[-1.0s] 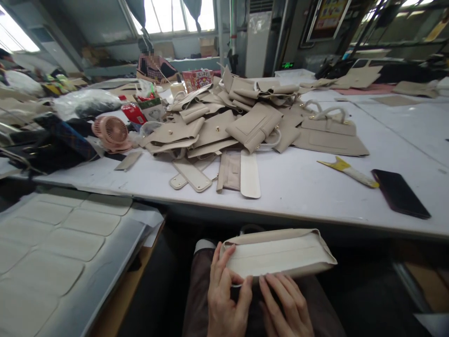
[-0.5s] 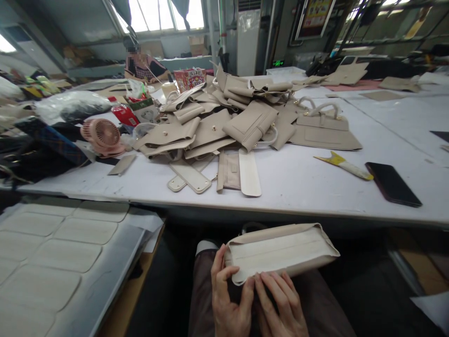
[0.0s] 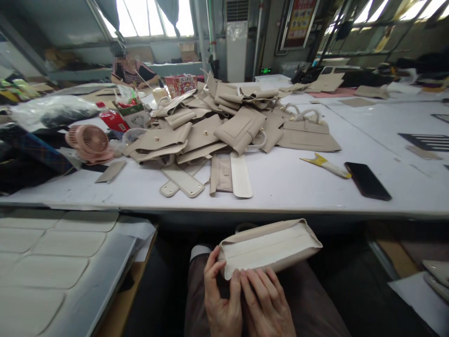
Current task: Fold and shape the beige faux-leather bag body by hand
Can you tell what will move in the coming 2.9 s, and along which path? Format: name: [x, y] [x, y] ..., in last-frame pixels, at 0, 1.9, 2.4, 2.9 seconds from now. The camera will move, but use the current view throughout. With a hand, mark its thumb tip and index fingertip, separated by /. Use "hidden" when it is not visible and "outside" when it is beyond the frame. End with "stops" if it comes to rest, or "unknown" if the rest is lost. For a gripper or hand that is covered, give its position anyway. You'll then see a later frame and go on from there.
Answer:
beige faux-leather bag body: [268, 249] [284, 242] [280, 244] [276, 241]
yellow notched scraper tool: [326, 165] [365, 213] [344, 228] [328, 239]
left hand: [232, 274]/[225, 266] [356, 224]/[341, 247] [352, 225]/[335, 252] [321, 248]/[332, 249]
right hand: [253, 301]/[241, 281] [334, 217]/[330, 228] unknown

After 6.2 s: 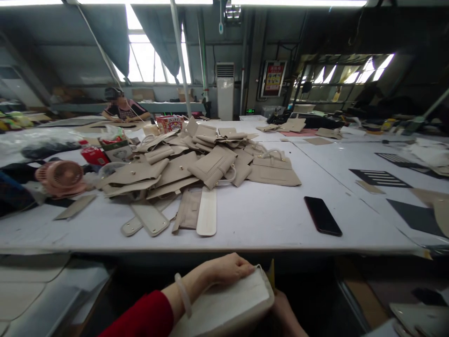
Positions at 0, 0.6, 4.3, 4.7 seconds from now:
beige faux-leather bag body: [226, 304] [233, 294] hidden [181, 320]
yellow notched scraper tool: [272, 279] [277, 267] hidden [188, 288]
left hand: [255, 271]/[243, 284] [256, 268]/[258, 258] unknown
right hand: [258, 279]/[257, 287] [269, 251]/[279, 261] unknown

